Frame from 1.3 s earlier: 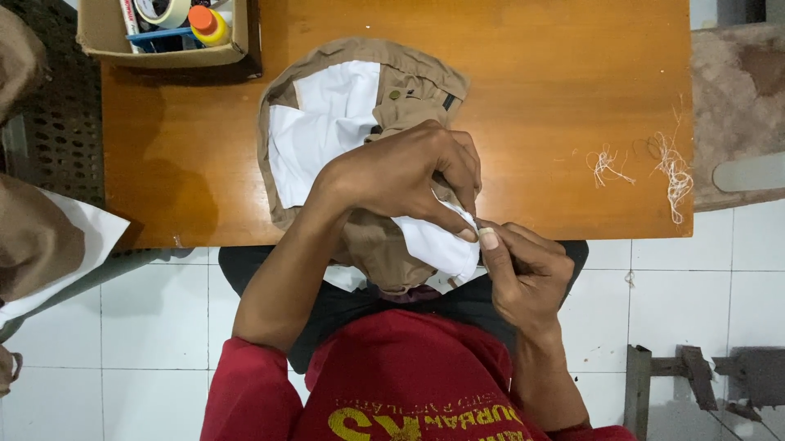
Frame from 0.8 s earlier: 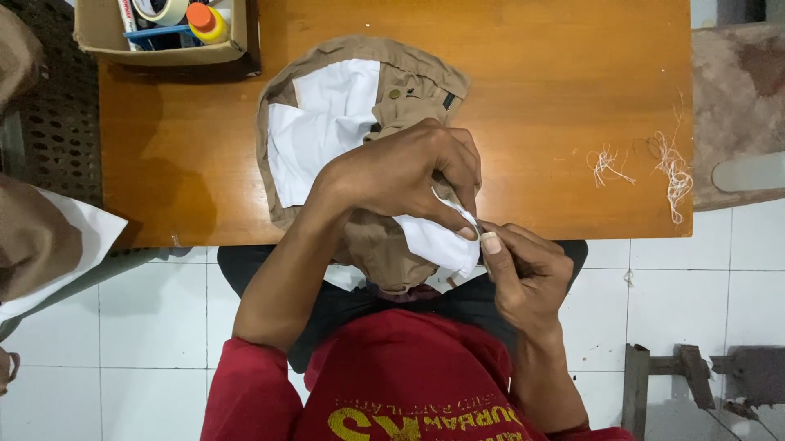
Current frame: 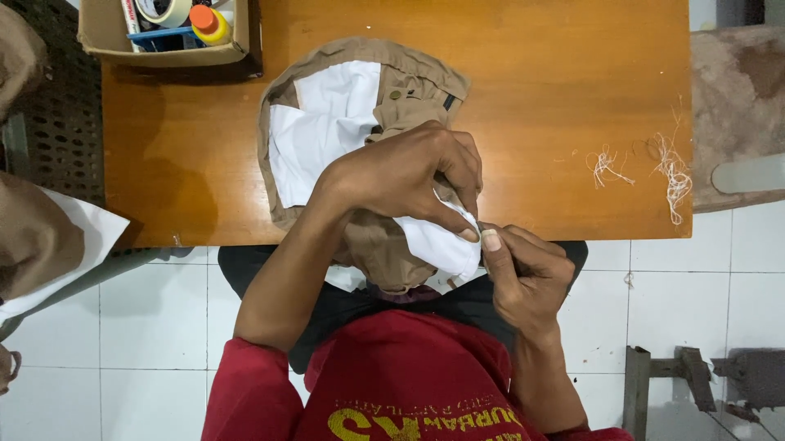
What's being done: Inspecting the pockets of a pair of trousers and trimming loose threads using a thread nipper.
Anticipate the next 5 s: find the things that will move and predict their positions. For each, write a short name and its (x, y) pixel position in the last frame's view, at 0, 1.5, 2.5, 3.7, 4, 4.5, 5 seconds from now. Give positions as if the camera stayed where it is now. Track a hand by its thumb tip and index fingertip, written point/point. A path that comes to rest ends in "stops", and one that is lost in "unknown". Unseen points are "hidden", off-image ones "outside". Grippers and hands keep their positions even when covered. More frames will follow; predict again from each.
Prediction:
red-handled thread nipper: (503, 240) (504, 242) (503, 243) (503, 243) (504, 243) (505, 244) (532, 241)
left hand: (479, 244)/(480, 222) (477, 244)/(481, 225) (475, 245)/(482, 228) (474, 240)/(487, 225) (476, 242)/(492, 227) (477, 243)/(492, 226) (481, 227)/(497, 215)
right hand: (488, 234)/(475, 228) (487, 233)/(475, 225) (491, 232)/(474, 230) (490, 231)/(475, 229) (491, 230)/(474, 230) (492, 230)/(478, 230) (503, 225)/(509, 208)

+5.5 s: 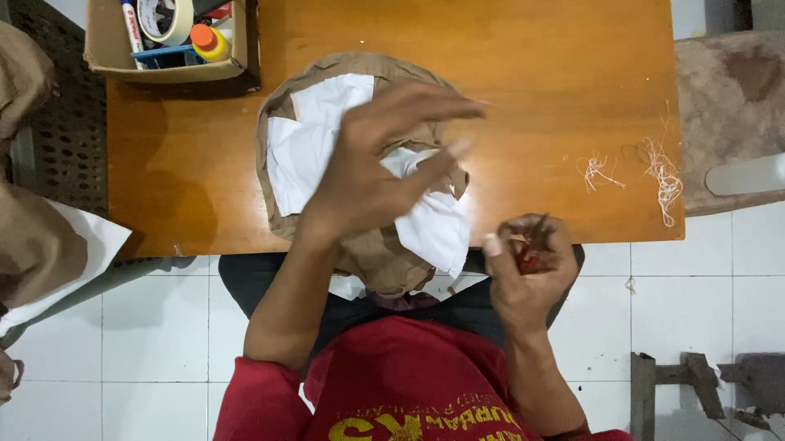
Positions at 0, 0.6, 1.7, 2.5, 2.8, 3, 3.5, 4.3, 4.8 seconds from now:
red-handled thread nipper: (530, 250) (503, 241) (515, 253) (512, 236) (513, 220) (508, 222) (518, 217) (504, 219) (507, 209)
left hand: (468, 145)/(477, 111) (418, 199)/(420, 161) (458, 218)/(457, 221) (470, 224)/(465, 229) (472, 225)/(466, 230) (461, 228)/(455, 228) (457, 213)/(465, 214) (456, 217)/(468, 182) (457, 198)/(438, 200)
right hand: (490, 235)/(513, 230) (461, 218)/(471, 208) (481, 227)/(481, 226) (493, 219)/(494, 210) (492, 220)/(490, 213) (479, 223)/(482, 227) (488, 213)/(489, 215) (471, 216)/(470, 216) (485, 213)/(473, 199)

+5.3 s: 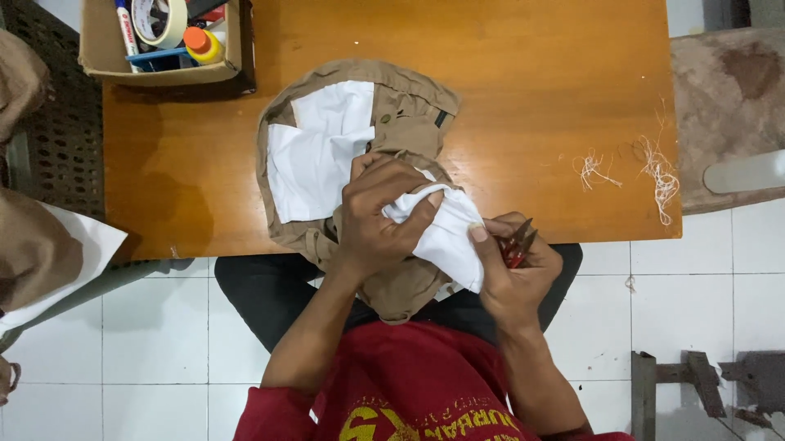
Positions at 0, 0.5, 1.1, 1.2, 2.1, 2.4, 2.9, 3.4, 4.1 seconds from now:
red-handled thread nipper: (516, 246) (517, 247) (526, 258) (521, 260) (502, 246) (500, 250) stops
left hand: (438, 187)/(438, 193) (439, 196)/(441, 192) (454, 218)/(457, 203) (452, 214)/(455, 201) (462, 212)/(451, 207) (460, 213)/(450, 208) (459, 222)/(452, 216) (460, 227)/(455, 223) (468, 228)/(458, 220)
right hand: (476, 224)/(481, 223) (477, 232)/(484, 223) (482, 232)/(490, 229) (481, 230)/(490, 231) (510, 234)/(485, 218) (516, 239)/(488, 229) (509, 241)/(481, 253) (508, 243)/(489, 277) (503, 243)/(517, 289)

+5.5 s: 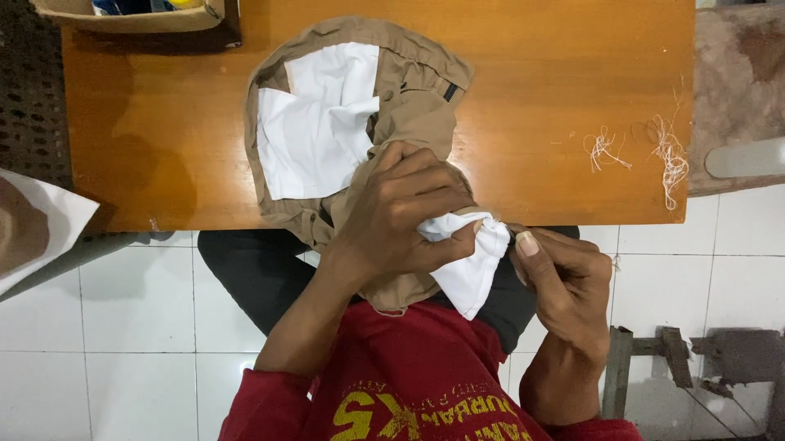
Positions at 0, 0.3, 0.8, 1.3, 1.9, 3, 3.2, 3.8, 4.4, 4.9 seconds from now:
left hand: (487, 221)/(472, 210) (487, 223)/(473, 209) (490, 221)/(472, 210) (489, 223)/(474, 209) (487, 225)/(469, 216) (486, 226)/(473, 222) (484, 228)/(474, 220) (484, 230)/(468, 225) (482, 234)/(471, 227) (482, 233)/(473, 228)
right hand: (523, 236)/(536, 284) (523, 235)/(534, 284) (523, 236)/(537, 284) (523, 235)/(537, 287) (520, 240)/(542, 287) (517, 249)/(500, 232) (517, 247)/(501, 235) (518, 253)/(503, 232) stops

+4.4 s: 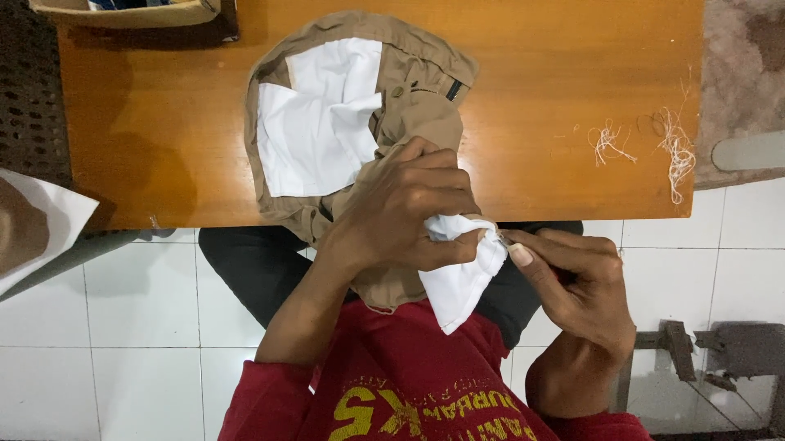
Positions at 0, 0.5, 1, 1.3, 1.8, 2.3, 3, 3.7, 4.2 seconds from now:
left hand: (484, 230)/(473, 223) (484, 229)/(475, 224) (487, 228)/(480, 222) (485, 227)/(475, 221) (487, 232)/(480, 223) (488, 232)/(480, 222) (484, 217)/(469, 205) (481, 206)/(472, 205) (482, 208)/(475, 206)
right hand: (517, 251)/(503, 229) (517, 253)/(504, 231) (515, 251)/(504, 231) (520, 253)/(507, 230) (515, 252)/(503, 232) (518, 249)/(504, 239) (528, 247)/(533, 289) (516, 244)/(514, 284) (517, 242)/(502, 274)

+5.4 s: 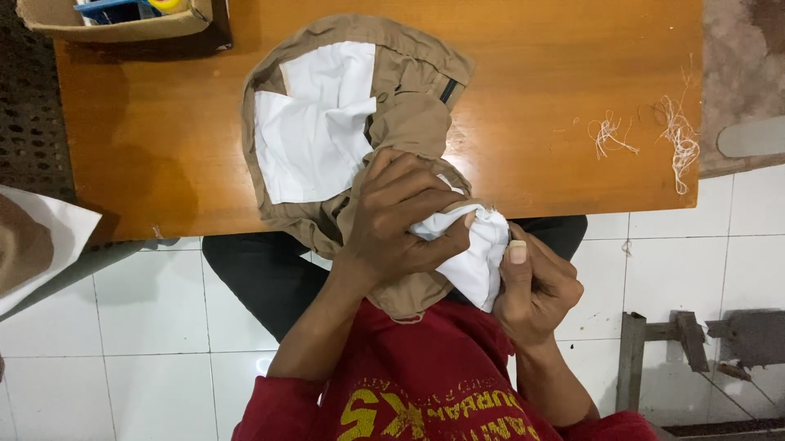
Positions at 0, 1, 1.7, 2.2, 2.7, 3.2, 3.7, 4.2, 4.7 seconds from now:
red-handled thread nipper: (509, 245) (509, 244) (509, 245) (509, 245) (509, 245) (509, 246) (512, 250) (515, 259) (516, 262)
left hand: (476, 210)/(469, 205) (476, 209)/(469, 204) (474, 208)/(468, 206) (477, 208)/(468, 205) (479, 211)/(468, 207) (480, 213)/(469, 210) (481, 213)/(466, 210) (479, 221)/(467, 213) (480, 225)/(473, 214)
right hand: (512, 244)/(490, 242) (515, 242)/(504, 281) (513, 242)/(498, 275) (514, 246)/(499, 228) (516, 242)/(509, 287) (515, 242)/(511, 287) (518, 242)/(516, 289) (524, 247)/(532, 295) (524, 250)/(532, 299)

